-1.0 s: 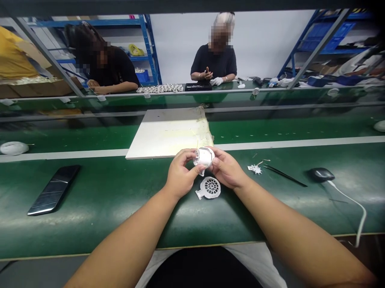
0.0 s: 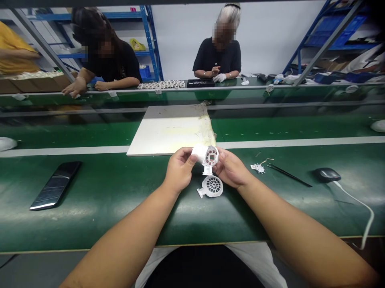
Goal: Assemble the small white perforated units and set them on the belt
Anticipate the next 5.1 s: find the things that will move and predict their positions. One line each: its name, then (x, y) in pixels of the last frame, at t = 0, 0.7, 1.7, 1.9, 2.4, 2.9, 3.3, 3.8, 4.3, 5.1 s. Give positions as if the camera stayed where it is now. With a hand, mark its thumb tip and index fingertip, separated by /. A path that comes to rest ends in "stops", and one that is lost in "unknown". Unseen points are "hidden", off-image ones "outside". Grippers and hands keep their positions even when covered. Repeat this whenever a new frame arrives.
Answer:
white cylindrical fan insert: (199, 154) (205, 156) (208, 157) (209, 158) (207, 159) (205, 161) (206, 161) (206, 158) (207, 160) (204, 154)
left hand: (199, 154)/(197, 152) (206, 162)/(200, 156) (203, 159)/(207, 156) (208, 165)/(209, 158) (208, 170)/(199, 141) (209, 171)/(206, 147) (211, 172)/(206, 149) (206, 168)/(199, 147) (210, 171)/(204, 152) (202, 161)/(199, 147)
right hand: (220, 153)/(208, 150) (213, 159)/(208, 149) (216, 153)/(205, 155) (217, 155)/(207, 155) (217, 163)/(206, 150) (215, 165)/(204, 152) (216, 165)/(205, 152) (220, 167)/(213, 148) (216, 172)/(208, 149) (218, 164)/(211, 147)

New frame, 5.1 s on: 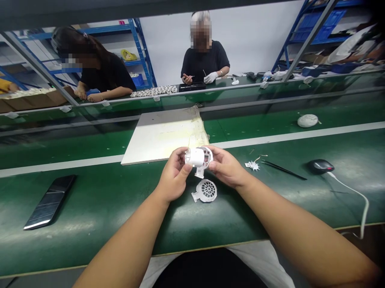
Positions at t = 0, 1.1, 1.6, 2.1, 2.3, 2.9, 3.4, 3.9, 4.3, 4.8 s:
white cylindrical fan insert: (194, 157) (197, 162) (199, 160) (195, 160) (204, 183) (208, 190) (186, 159) (194, 161) hidden hidden
white perforated rear half-shell: (205, 158) (202, 162) (204, 160) (205, 159) (211, 153) (209, 158) (210, 151) (200, 160) stops
white front grille half-shell: (206, 190) (206, 190) (206, 190) (206, 190) (206, 190) (209, 191) (185, 163) (193, 165) (196, 165) (199, 168)
left hand: (192, 164)/(190, 151) (199, 168)/(194, 155) (197, 168)/(199, 151) (198, 169)/(195, 151) (206, 192)/(210, 173) (217, 201)/(215, 178) (183, 151)/(188, 151) (188, 155)/(191, 151) (201, 167)/(195, 150) (205, 176)/(198, 148)
right hand: (207, 166)/(201, 149) (204, 167)/(197, 156) (207, 162)/(200, 152) (207, 158)/(200, 151) (210, 149)/(208, 148) (206, 156)/(206, 152) (210, 150)/(207, 145) (196, 170)/(199, 154) (199, 170)/(197, 153) (205, 167)/(195, 153)

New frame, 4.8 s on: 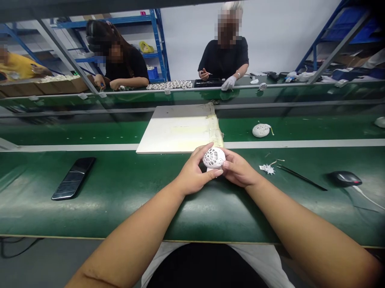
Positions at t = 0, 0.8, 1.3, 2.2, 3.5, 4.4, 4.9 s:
white perforated rear half-shell: (214, 157) (213, 157) (215, 158) (209, 159) (207, 156) (203, 156) (210, 160)
white front grille half-shell: (214, 164) (210, 163) (212, 164) (207, 164) (207, 161) (203, 161) (210, 165)
white perforated round unit: (260, 130) (260, 130) (260, 130) (260, 130) (230, 129) (252, 178) (249, 154)
left hand: (221, 172)/(215, 143) (208, 155)/(213, 147) (209, 155)/(213, 147) (218, 167)/(206, 144) (214, 161)/(207, 148) (215, 164)/(201, 149) (220, 171)/(208, 150)
right hand: (222, 163)/(211, 149) (209, 169)/(213, 149) (210, 169)/(215, 150) (211, 170)/(210, 153) (228, 141)/(231, 128) (262, 190)/(243, 166) (246, 154)/(249, 139)

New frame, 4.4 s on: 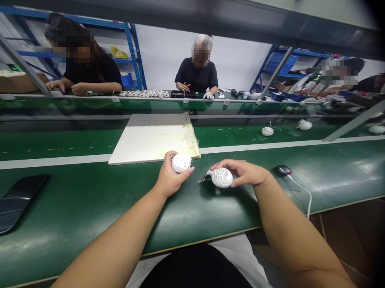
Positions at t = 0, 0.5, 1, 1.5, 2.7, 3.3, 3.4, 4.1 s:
white perforated rear half-shell: (181, 162) (187, 165) (190, 162) (181, 176) (194, 185) (176, 165) (177, 165) (182, 162)
white front grille half-shell: (181, 167) (187, 170) (190, 166) (181, 179) (193, 188) (176, 169) (176, 169) (181, 167)
white perforated round unit: (222, 178) (220, 157) stops
left hand: (192, 169)/(179, 156) (197, 175)/(185, 157) (186, 170)/(182, 148) (174, 159)/(189, 168) (195, 170)/(200, 180) (162, 155)/(178, 153) (162, 157)/(175, 149) (184, 161)/(181, 153)
right hand: (230, 186)/(215, 168) (217, 157)/(218, 145) (195, 163)/(188, 159) (191, 161)/(186, 170) (202, 157)/(185, 164) (180, 164)/(174, 167) (181, 164)/(174, 165) (178, 171)/(184, 154)

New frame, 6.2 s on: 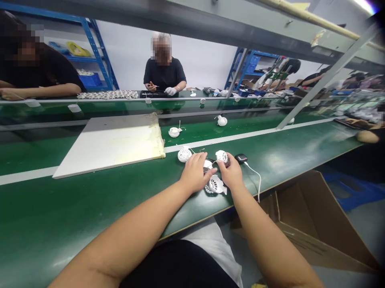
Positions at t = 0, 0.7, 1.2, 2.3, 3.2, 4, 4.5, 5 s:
white cylindrical fan insert: (208, 166) (211, 163) (217, 163) (218, 166) stops
white perforated rear half-shell: (222, 157) (241, 170) stops
white front grille half-shell: (214, 185) (223, 181) (224, 171) (227, 177) stops
white perforated round unit: (184, 155) (189, 154) (205, 156) (114, 173) (124, 172) (121, 176) (121, 173) (19, 172)
left hand: (216, 174)/(210, 157) (203, 166)/(195, 150) (205, 162)/(205, 150) (113, 162)/(136, 163) (148, 186)/(150, 164) (155, 184)/(157, 170) (152, 180)/(152, 165) (66, 132)/(45, 131)
right hand: (218, 160)/(223, 154) (214, 180)/(217, 162) (212, 170)/(219, 156) (128, 175)/(127, 171) (147, 162)/(142, 152) (143, 162)/(141, 164) (154, 150)/(148, 159) (161, 147)/(158, 152)

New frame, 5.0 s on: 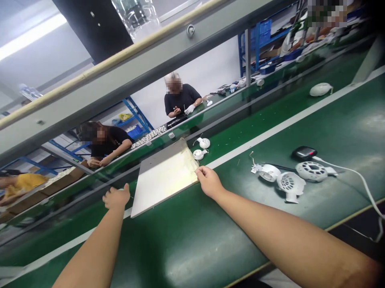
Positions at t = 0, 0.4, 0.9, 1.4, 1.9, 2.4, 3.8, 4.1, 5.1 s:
white perforated round unit: (104, 234) (68, 240) stops
white perforated round unit: (199, 154) (198, 152) (248, 150) (277, 154) stops
white perforated round unit: (205, 143) (205, 143) (205, 143) (193, 150) (178, 158) (181, 190) (188, 208) (169, 201) (185, 196)
left hand: (130, 180)/(121, 182) (203, 156)/(195, 150) (256, 156)/(249, 147) (213, 143)/(206, 136) (173, 154)/(177, 156) (166, 192)/(182, 187) (180, 192)/(190, 196) (160, 190)/(171, 190) (179, 192)/(182, 200)

